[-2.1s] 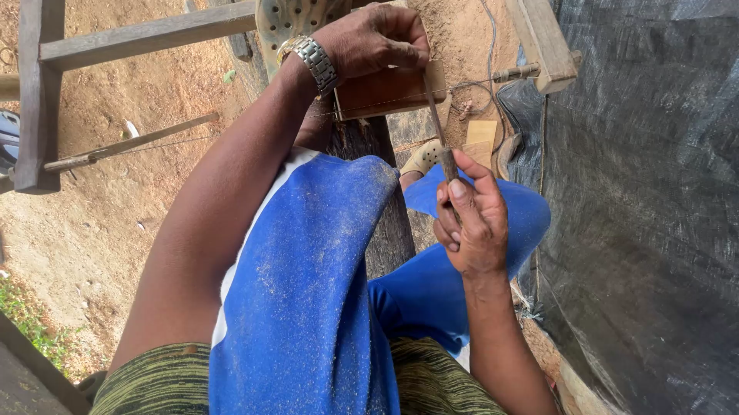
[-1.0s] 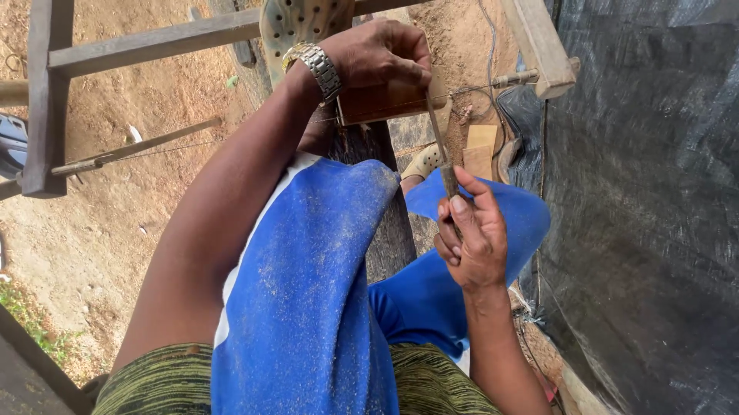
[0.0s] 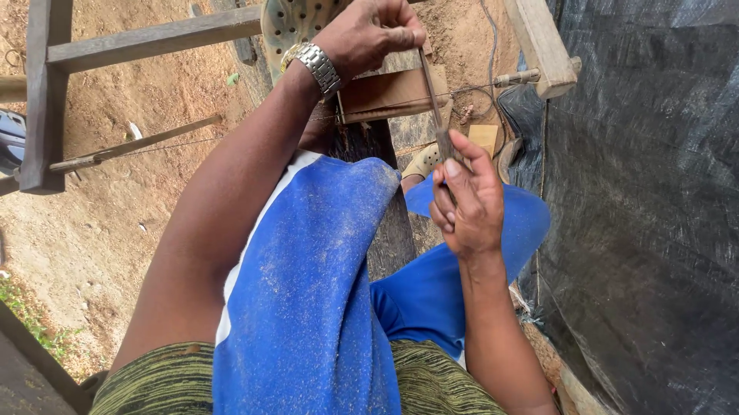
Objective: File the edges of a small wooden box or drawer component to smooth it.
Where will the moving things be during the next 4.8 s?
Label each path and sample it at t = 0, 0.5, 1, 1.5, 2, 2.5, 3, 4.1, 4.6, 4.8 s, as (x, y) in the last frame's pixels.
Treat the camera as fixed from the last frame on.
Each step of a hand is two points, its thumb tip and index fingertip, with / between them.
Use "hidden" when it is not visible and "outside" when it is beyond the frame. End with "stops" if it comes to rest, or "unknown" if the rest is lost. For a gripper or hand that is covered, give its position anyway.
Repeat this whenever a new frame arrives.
thin metal file with wooden handle: (439, 119) (439, 160) (433, 119) (434, 121) (439, 161) (438, 132) (431, 106) (441, 154) (438, 125) (440, 158)
left hand: (423, 34)/(416, 41) (423, 80)/(415, 77) (413, 37)/(404, 39) (420, 39)/(411, 40) (421, 84)/(415, 80) (419, 48)/(411, 50) (413, 17)/(403, 25) (423, 75)/(419, 71) (419, 40)/(410, 44) (421, 78)/(415, 77)
right hand: (452, 165)/(455, 135) (452, 204)/(454, 174) (448, 168)/(449, 136) (449, 167)/(450, 137) (453, 205)/(453, 176) (453, 181)/(454, 150) (447, 153)/(448, 121) (456, 199)/(456, 169) (454, 172)/(453, 141) (455, 202)/(454, 173)

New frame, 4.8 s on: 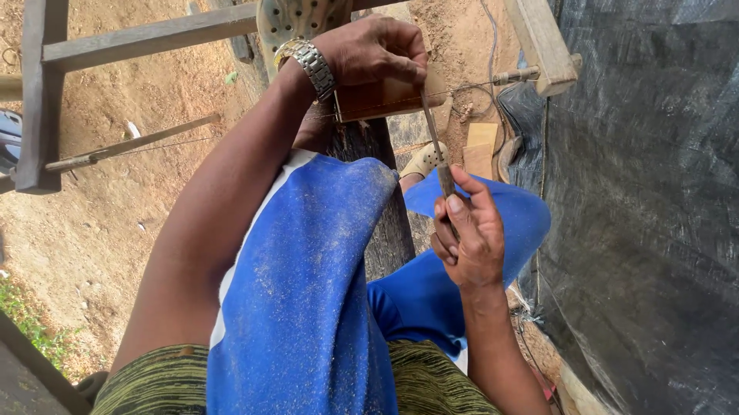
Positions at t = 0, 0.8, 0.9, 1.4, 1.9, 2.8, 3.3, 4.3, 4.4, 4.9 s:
thin metal file with wooden handle: (440, 157) (439, 157) (436, 144) (438, 143) (435, 104) (441, 138) (434, 106) (435, 153) (434, 157) (429, 116)
left hand: (420, 75)/(414, 75) (421, 76)/(415, 74) (417, 68)/(414, 67) (419, 60)/(416, 62) (415, 14)/(403, 23) (419, 53)/(414, 54) (413, 17)/(406, 27) (416, 73)/(412, 71) (416, 79)/(411, 76) (409, 27)/(406, 33)
right hand: (455, 201)/(453, 172) (454, 201)/(453, 173) (451, 194)/(452, 164) (454, 192)/(454, 163) (449, 149)/(450, 119) (456, 183)/(456, 153) (448, 153)/(450, 123) (449, 198)/(450, 169) (447, 203)/(447, 173) (444, 165)/(446, 134)

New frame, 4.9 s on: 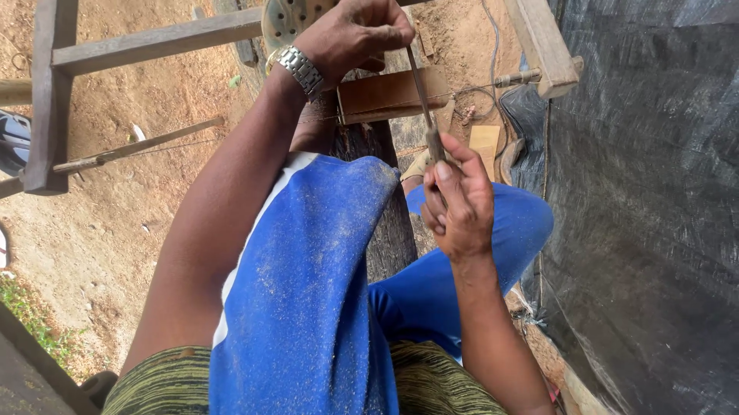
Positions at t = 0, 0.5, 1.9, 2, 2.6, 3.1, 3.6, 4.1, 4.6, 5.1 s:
thin metal file with wooden handle: (428, 120) (425, 122) (430, 128) (427, 109) (431, 138) (435, 158) (429, 115) (434, 153) (427, 112) (434, 155)
left hand: (408, 33)/(405, 39) (408, 39)/(404, 45) (410, 46)/(409, 51) (411, 25)/(404, 30) (415, 58)/(409, 59) (418, 78)/(412, 75) (412, 28)/(405, 35) (418, 73)/(415, 71) (410, 27)/(403, 32) (417, 76)/(413, 75)
right hand: (443, 167)/(445, 137) (437, 167)/(440, 139) (441, 176)/(444, 145) (439, 155)/(442, 125) (443, 181)/(445, 154) (451, 201)/(450, 171) (444, 161)/(443, 131) (447, 196)/(448, 167) (441, 158)/(441, 129) (449, 199)/(449, 170)

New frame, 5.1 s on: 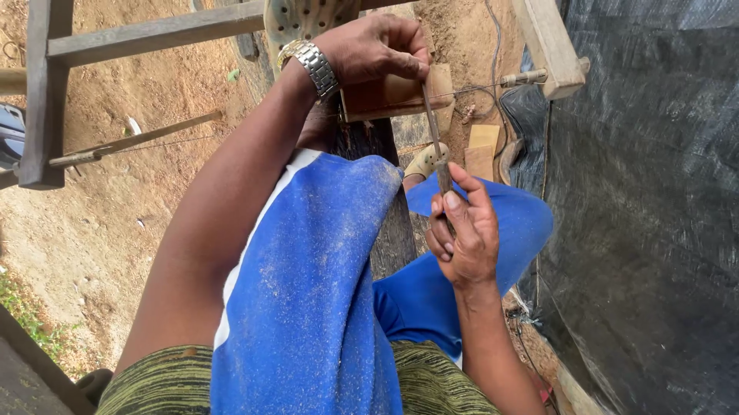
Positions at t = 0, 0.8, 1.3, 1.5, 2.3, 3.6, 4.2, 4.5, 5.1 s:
thin metal file with wooden handle: (438, 153) (432, 103) (437, 142) (435, 118) (431, 109) (431, 155) (430, 155) (428, 115) (429, 139)
left hand: (423, 72)/(418, 71) (417, 9)/(406, 23) (423, 59)/(418, 62) (419, 32)/(411, 38) (416, 17)/(408, 27) (416, 78)/(413, 74) (417, 74)/(413, 72) (414, 29)/(408, 34) (415, 58)/(412, 59)
right hand: (453, 198)/(453, 168) (445, 147)/(445, 117) (452, 189)/(452, 160) (448, 163)/(449, 133) (446, 155)/(446, 125) (445, 201)/(446, 172) (444, 201)/(447, 171) (441, 163)/(443, 133) (442, 185)/(445, 154)

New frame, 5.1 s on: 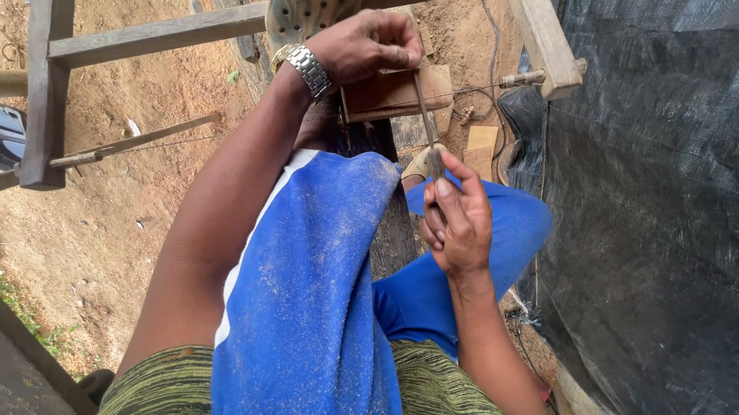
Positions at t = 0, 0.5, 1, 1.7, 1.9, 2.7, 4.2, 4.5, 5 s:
thin metal file with wooden handle: (431, 139) (435, 156) (432, 114) (432, 115) (434, 154) (435, 159) (434, 142) (430, 108) (430, 120)
left hand: (417, 59)/(413, 59) (421, 78)/(417, 75) (413, 26)/(408, 31) (414, 26)/(407, 32) (418, 75)/(413, 74) (420, 80)/(412, 77) (418, 61)/(414, 61) (412, 18)/(405, 23) (415, 32)/(409, 37)
right hand: (444, 184)/(446, 154) (451, 202)/(451, 173) (447, 161)/(447, 131) (447, 162)/(447, 132) (451, 200)/(450, 171) (451, 203)/(449, 174) (448, 187)/(448, 158) (445, 155)/(445, 125) (445, 166)/(445, 136)

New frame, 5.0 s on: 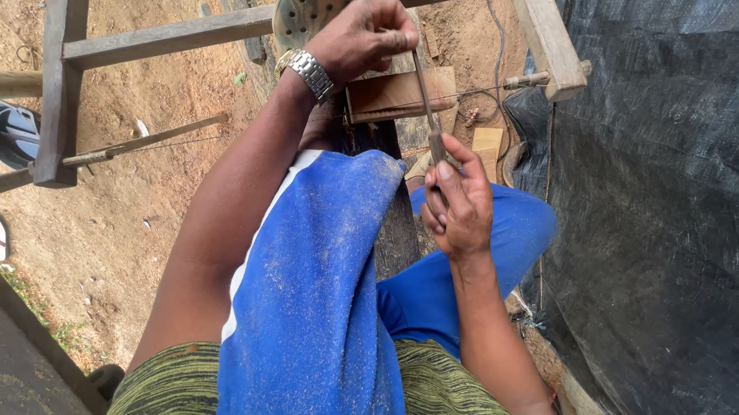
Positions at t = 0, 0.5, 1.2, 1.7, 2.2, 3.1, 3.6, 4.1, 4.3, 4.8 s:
thin metal file with wooden handle: (431, 123) (431, 166) (431, 162) (428, 123) (425, 122) (426, 125) (426, 117) (430, 157) (425, 117) (430, 150)
left hand: (416, 38)/(410, 43) (417, 87)/(411, 84) (417, 85)/(411, 82) (411, 35)/(405, 39) (410, 38)/(406, 42) (410, 38)/(402, 42) (412, 33)/(404, 39) (417, 78)/(412, 77) (410, 34)/(401, 40) (415, 72)/(411, 72)
right hand: (446, 168)/(446, 139) (444, 209)/(445, 180) (445, 207)/(446, 179) (440, 169)/(444, 138) (436, 167)/(439, 138) (441, 171)/(443, 141) (439, 163)/(442, 133) (443, 200)/(444, 172) (436, 163)/(439, 134) (444, 196)/(445, 167)

